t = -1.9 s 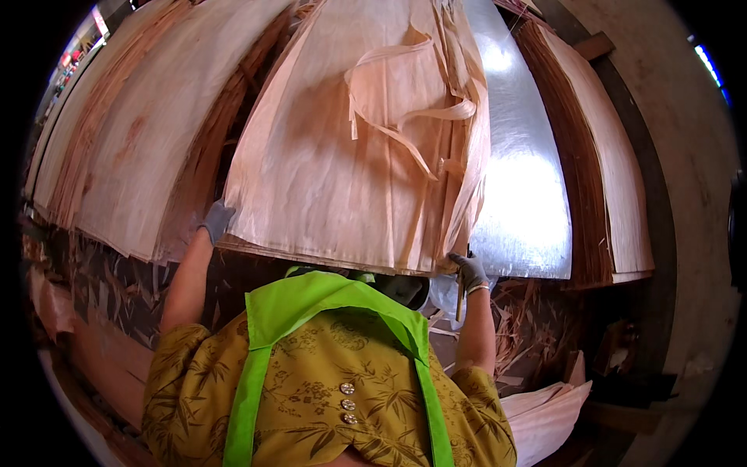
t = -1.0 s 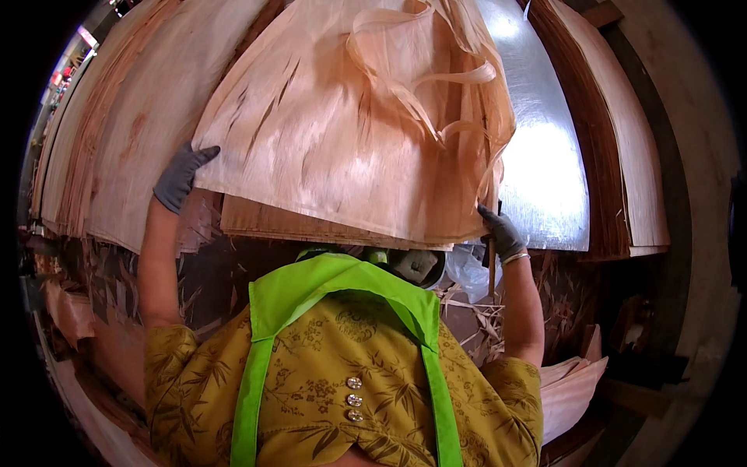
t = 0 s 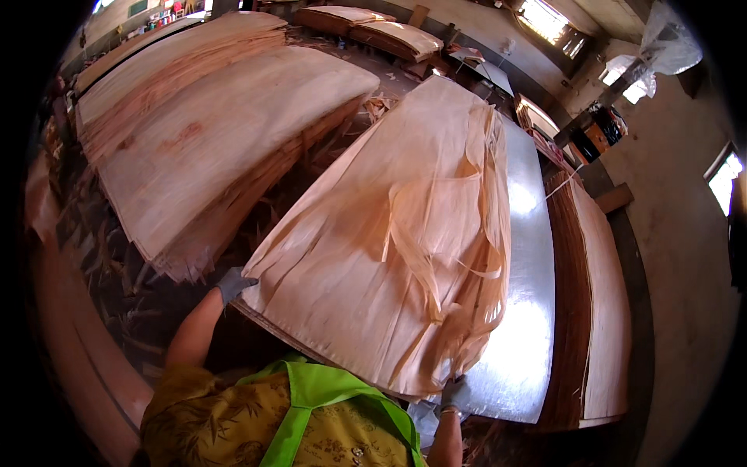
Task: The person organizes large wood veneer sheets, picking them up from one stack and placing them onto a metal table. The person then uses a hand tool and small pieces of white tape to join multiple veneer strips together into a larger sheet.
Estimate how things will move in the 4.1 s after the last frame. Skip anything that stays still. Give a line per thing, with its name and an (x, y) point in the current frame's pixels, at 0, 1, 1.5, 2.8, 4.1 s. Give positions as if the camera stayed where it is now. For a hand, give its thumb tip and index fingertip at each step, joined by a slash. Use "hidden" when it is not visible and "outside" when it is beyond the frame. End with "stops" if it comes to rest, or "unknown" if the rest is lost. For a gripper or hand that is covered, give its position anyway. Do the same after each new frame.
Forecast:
large wood veneer sheet: (391, 233) (350, 261) (346, 276) (412, 288) (429, 245)
torn veneer strip: (432, 228) (412, 231) (425, 234) (423, 253) (426, 232)
left hand: (254, 282)/(252, 276) (250, 264)/(247, 260) (235, 271)/(234, 275) (227, 273)/(222, 276) (284, 311)/(283, 290)
right hand: (449, 375)/(454, 378) (460, 370)/(460, 374) (468, 377)/(471, 379) (464, 386)/(471, 388) (446, 406)/(453, 409)

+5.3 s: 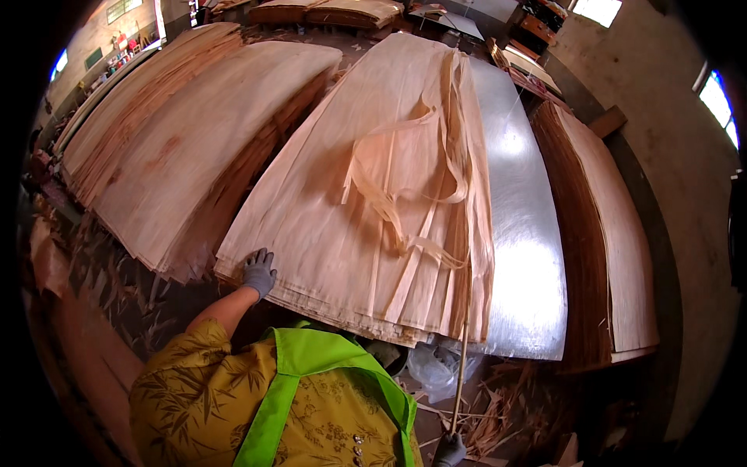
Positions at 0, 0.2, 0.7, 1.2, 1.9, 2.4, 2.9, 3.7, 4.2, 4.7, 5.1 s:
torn veneer strip: (403, 175) (403, 175) (420, 172) (473, 170) (487, 180) (546, 189) (562, 226) (544, 197) stops
long bamboo stick: (466, 315) (460, 302) (462, 326) (501, 267) (471, 260) (539, 279) (551, 308) (506, 237) (491, 221) (488, 209) (492, 198)
small black knife: hidden hidden hidden hidden (415, 408) hidden hidden (438, 370) (438, 372) (435, 367) (442, 348)
right hand: (452, 434)/(453, 434) (452, 414)/(454, 418) (440, 394)/(439, 402) (456, 385)/(454, 393) (409, 400)/(405, 405) (431, 421)/(426, 432) (447, 426)/(442, 436) (436, 363)/(429, 370) (435, 362)/(430, 371) (455, 335)/(446, 345) (451, 321)/(446, 330)

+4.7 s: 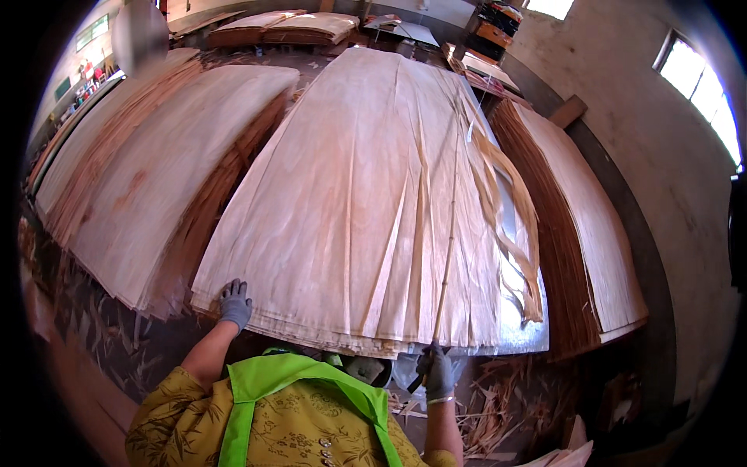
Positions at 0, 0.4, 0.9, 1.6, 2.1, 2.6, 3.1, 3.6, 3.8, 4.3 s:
long bamboo stick: (452, 216) (456, 205) (440, 240) (463, 212) (454, 192) (435, 217) (397, 212) (348, 292) stops
small black knife: (421, 376) (425, 357) (437, 347) (453, 334) (431, 311) (409, 333) (364, 317) (410, 381) (448, 395) (442, 399)
right hand: (436, 342)/(428, 353) (430, 329)/(426, 339) (405, 414)/(402, 422) (452, 326)/(449, 336) (443, 285)/(435, 294) (406, 320)/(403, 329) (356, 307)/(356, 314) (403, 378)/(404, 372) (441, 387)/(439, 388) (440, 396)/(439, 394)

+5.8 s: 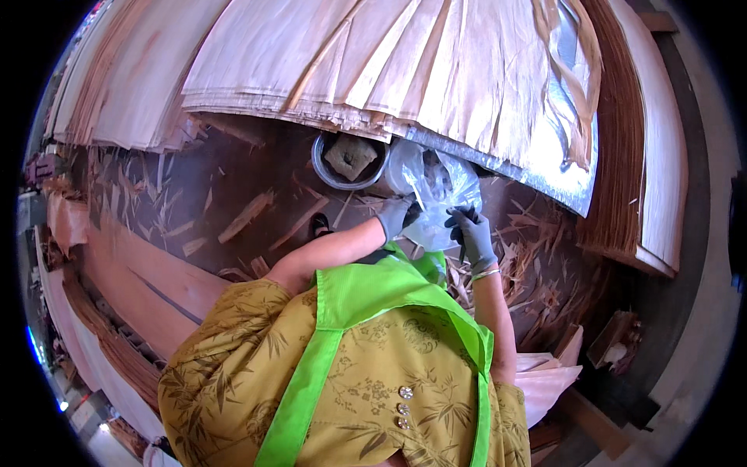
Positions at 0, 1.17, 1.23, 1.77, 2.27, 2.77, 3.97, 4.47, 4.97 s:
small black knife: (465, 222) (502, 172) (512, 167) (691, 302) (674, 405) (666, 406) (450, 235) (470, 248) (401, 177)
white perforated tape strip: hidden (448, 151) (455, 142) (646, 224) (602, 287) (594, 297) (418, 228) (388, 211) (358, 165)
left hand: (412, 193)/(417, 197) (424, 187)/(421, 184) (419, 188)/(416, 185) (419, 179)/(416, 178) (421, 149)/(419, 149) (465, 217)/(472, 208) (417, 221)/(425, 193) (338, 188)/(339, 183) (343, 157)/(336, 154)
right hand: (455, 209)/(450, 211) (490, 143)/(479, 142) (502, 135)/(489, 135) (706, 317)/(720, 283) unknown

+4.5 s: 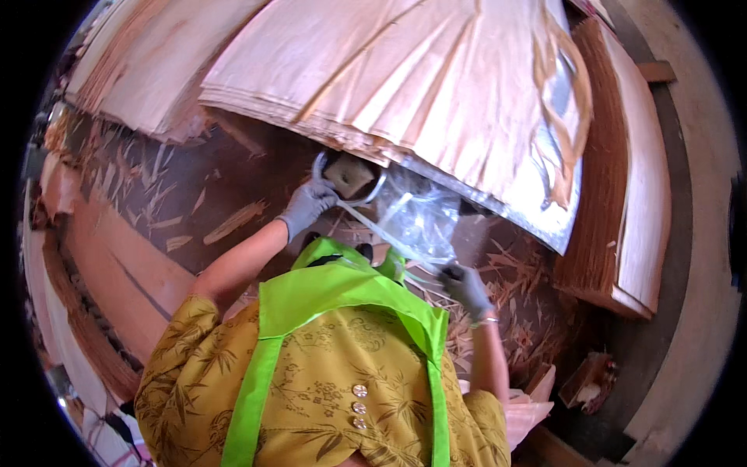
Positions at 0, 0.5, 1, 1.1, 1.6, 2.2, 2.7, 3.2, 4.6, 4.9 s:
torn veneer strip: (566, 105) (566, 105) (566, 105) (566, 105) (566, 105) (566, 105) (562, 111) (572, 116) (518, 96) (521, 87)
small black knife: (451, 274) (396, 201) (364, 187) (368, 190) (355, 188) (522, 334) (584, 335) (601, 270) (625, 179) (621, 148)
white perforated tape strip: (379, 231) (358, 185) (379, 200) (331, 174) (135, 238) (522, 323) (568, 318) (601, 252) (619, 166) (615, 151)
left hand: (337, 202)/(338, 198) (344, 177)/(337, 173) (316, 169)/(313, 162) (259, 162)/(259, 158) (182, 230)/(181, 228) (532, 314)/(532, 304) (549, 211)/(549, 196) (562, 201)/(559, 197) (559, 119)/(555, 113) (549, 112)/(546, 113)
right hand: (444, 276)/(441, 273) (413, 191)/(394, 193) (358, 185)/(362, 182) (356, 186)/(358, 184) (350, 191)/(350, 184) (517, 330)/(513, 324) (585, 326)/(583, 327) (602, 264)/(601, 265) (622, 173)/(621, 173) (618, 145)/(617, 147)

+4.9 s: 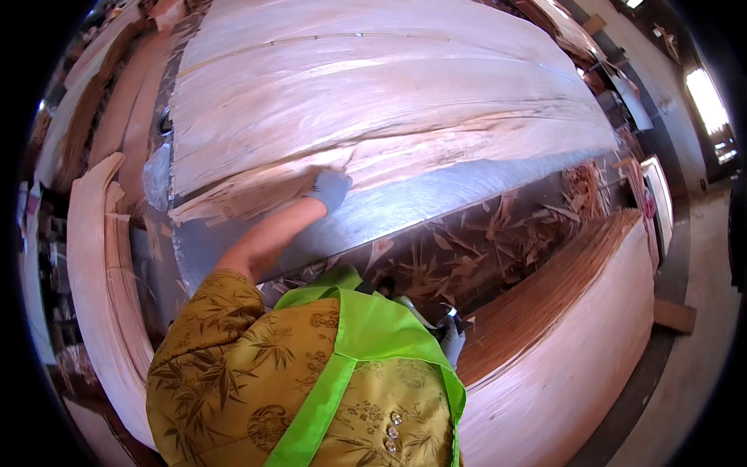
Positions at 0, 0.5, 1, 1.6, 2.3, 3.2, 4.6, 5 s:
torn veneer strip: (373, 161) (373, 173) (395, 166) (415, 169) (442, 157) (455, 149) stops
small black knife: (453, 325) (486, 267) (479, 221) (480, 189) (515, 185) (545, 195) (507, 169) (508, 169)
white perforated tape strip: (434, 319) (471, 261) (461, 215) (462, 180) (502, 196) (521, 207) (493, 158) (495, 158)
left hand: (342, 185)/(342, 185) (336, 203)/(334, 202) (418, 161)/(419, 136) (433, 176)/(430, 153) (435, 181)/(432, 175) (478, 151)/(479, 134) (477, 144)/(487, 134) (480, 147)/(490, 139)
right hand: (450, 318)/(446, 318) (479, 262)/(477, 266) (467, 221)/(465, 220) (471, 192)/(468, 193) (508, 180)/(506, 182) (539, 188)/(536, 187) (496, 158)/(495, 161) (499, 160)/(498, 164)

